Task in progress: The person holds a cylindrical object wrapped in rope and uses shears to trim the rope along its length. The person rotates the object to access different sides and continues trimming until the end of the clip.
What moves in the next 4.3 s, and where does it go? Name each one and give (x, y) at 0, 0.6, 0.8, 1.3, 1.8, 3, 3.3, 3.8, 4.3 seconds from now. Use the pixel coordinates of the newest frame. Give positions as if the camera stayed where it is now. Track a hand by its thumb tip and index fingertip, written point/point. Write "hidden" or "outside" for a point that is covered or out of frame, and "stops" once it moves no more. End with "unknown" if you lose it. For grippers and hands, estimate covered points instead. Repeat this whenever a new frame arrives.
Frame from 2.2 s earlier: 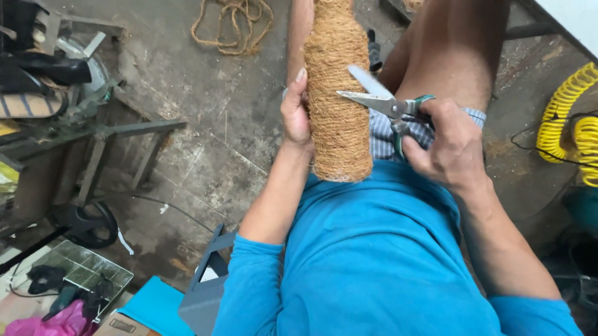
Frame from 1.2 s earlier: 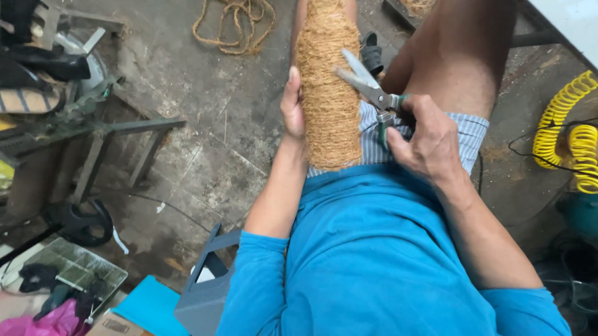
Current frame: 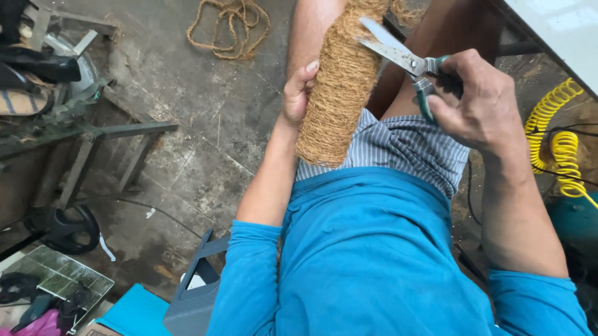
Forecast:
rope-wrapped bottle: (347, 71) (339, 67) (338, 68) (327, 60) (325, 60) (338, 56) (341, 55) (345, 57) (346, 60)
green-handled metal shears: (414, 64) (408, 39) (403, 37) (404, 49) (382, 75) (407, 104) (411, 105) (403, 101) (416, 131)
left hand: (316, 65)/(336, 60) (307, 60)/(354, 57) (306, 60)/(351, 53) (289, 51)/(353, 55) (295, 47)/(344, 51) (307, 44)/(346, 38) (310, 45)/(346, 36) (318, 49)/(348, 40) (318, 48)/(343, 34)
right hand: (436, 98)/(446, 72) (415, 76)/(436, 50) (418, 67)/(429, 50) (419, 76)/(429, 62) (400, 101)/(407, 88) (424, 128)/(432, 109) (428, 129)/(445, 106) (424, 123)/(431, 106) (439, 151)/(449, 128)

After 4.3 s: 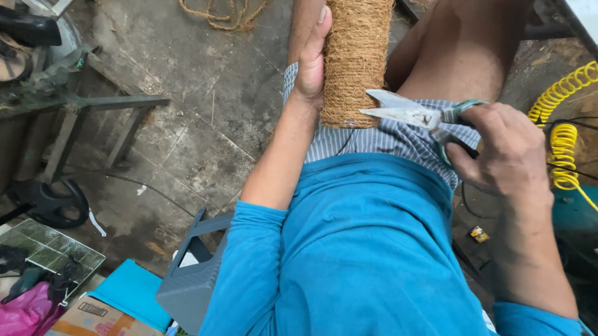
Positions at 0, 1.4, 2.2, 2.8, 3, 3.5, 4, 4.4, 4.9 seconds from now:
rope-wrapped bottle: (359, 34) (350, 32) (355, 36) (345, 37) (345, 39) (340, 39) (324, 43) (331, 46) (336, 47)
green-handled metal shears: (427, 118) (432, 81) (446, 77) (412, 60) (405, 64) (402, 54) (403, 33) (402, 33) (426, 19)
left hand: (329, 18)/(357, 3) (315, 14)/outside (324, 14)/(356, 2) (311, 21)/(342, 10) (312, 23)/(340, 11) (307, 24)/(361, 32) (285, 28)/(353, 29) (295, 31)/(360, 35) (301, 32)/(365, 41)
right hand: (450, 140)/(464, 116) (446, 110)/(468, 86) (433, 100)/(449, 87) (423, 89)/(441, 74) (412, 94)/(433, 74) (413, 87)/(428, 68) (409, 69)/(431, 45) (414, 68)/(428, 48) (435, 52)/(449, 36)

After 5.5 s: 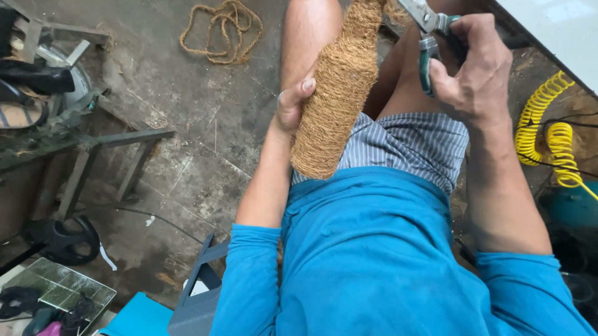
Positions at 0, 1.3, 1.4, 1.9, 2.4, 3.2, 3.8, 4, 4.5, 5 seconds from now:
rope-wrapped bottle: (344, 80) (371, 106) (370, 107) (366, 107) (322, 96) (332, 94) (351, 91) (355, 90) (358, 90) (364, 93)
green-handled metal shears: (427, 21) (493, 57) (495, 58) (533, 50) (384, 93) (396, 84) (406, 69) (419, 63) (441, 57) (438, 60)
left hand: (313, 84)/(340, 51) (351, 141)/(362, 78) (351, 141)/(362, 78) (345, 136)/(357, 77) (292, 88)/(316, 70) (306, 88)/(320, 68) (326, 88)/(339, 65) (338, 92)/(349, 61) (344, 99)/(352, 60) (375, 106)/(352, 68)
right hand: (432, 60)/(458, 33) (518, 98)/(535, 58) (523, 95)/(539, 62) (513, 84)/(545, 45) (400, 119)/(417, 88) (417, 104)/(428, 87) (426, 97)/(440, 70) (442, 86)/(453, 67) (464, 92)/(478, 60) (464, 81)/(487, 55)

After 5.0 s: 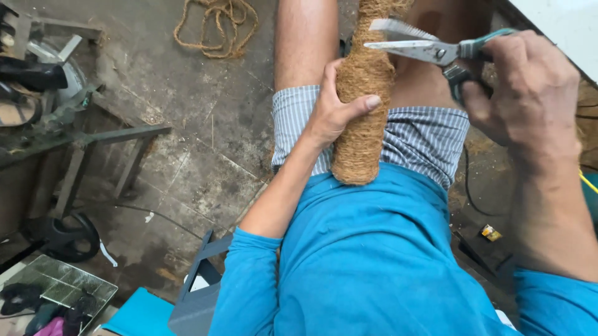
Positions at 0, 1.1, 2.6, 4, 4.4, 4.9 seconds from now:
rope-wrapped bottle: (364, 89) (383, 95) (376, 96) (377, 88) stops
green-handled metal shears: (441, 53) (453, 77) (437, 103) (437, 115) (428, 123) (428, 136)
left hand: (375, 102)/(352, 62) (386, 106)/(367, 58) (353, 74)/(368, 75) (352, 68)/(371, 62) (352, 63)/(371, 56) (350, 61)/(382, 63)
right hand: (467, 76)/(492, 48) (484, 97)/(500, 83) (451, 125)/(474, 107) (463, 136)/(471, 116) (448, 148)/(461, 125) (451, 160)/(460, 137)

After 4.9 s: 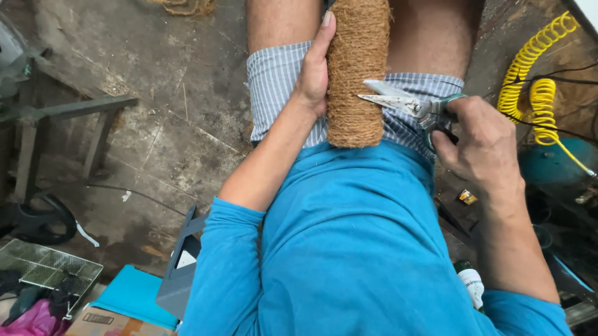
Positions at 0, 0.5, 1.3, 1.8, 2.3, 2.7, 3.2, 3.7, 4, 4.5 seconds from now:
rope-wrapped bottle: (358, 50) (361, 50) (307, 60) (294, 72) (313, 65) (318, 66) (327, 58) stops
green-handled metal shears: (417, 107) (419, 94) (458, 43) (373, 78) (380, 84) (399, 66) (398, 74) (396, 84) (410, 105) (394, 108)
left hand: (331, 18)/(368, 21) (329, 17)/(366, 18) (261, 28)/(335, 16) (258, 62)/(316, 48) (276, 50)/(300, 37) (293, 50)/(320, 32) (297, 39)/(315, 17) (302, 38)/(319, 17) (293, 32)/(323, 16) (294, 30)/(325, 17)
right hand: (439, 134)/(451, 108) (441, 116)/(454, 98) (455, 106)/(432, 82) (381, 118)/(397, 80) (400, 112)/(409, 89) (417, 96)/(430, 74) (416, 104)/(437, 70) (418, 113)/(434, 78) (429, 130)/(448, 94) (422, 130)/(427, 103)

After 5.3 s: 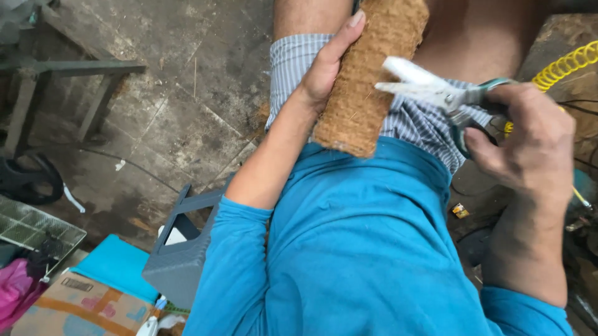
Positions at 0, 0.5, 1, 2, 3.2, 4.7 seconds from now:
rope-wrapped bottle: (376, 56) (379, 53) (377, 50) (378, 47) (340, 16) (332, 72)
green-handled metal shears: (448, 98) (432, 106) (443, 121) (427, 124) (462, 46) (400, 82)
left hand: (361, 19)/(386, 19) (365, 21)/(378, 23) (363, 23)/(370, 7) (365, 21)/outside (306, 41)/outside (296, 69)/(325, 55)
right hand: (471, 126)/(491, 95) (458, 129)/(469, 106) (460, 154)/(480, 118) (452, 144)/(459, 127) (432, 95)/(461, 62) (418, 110)/(430, 86)

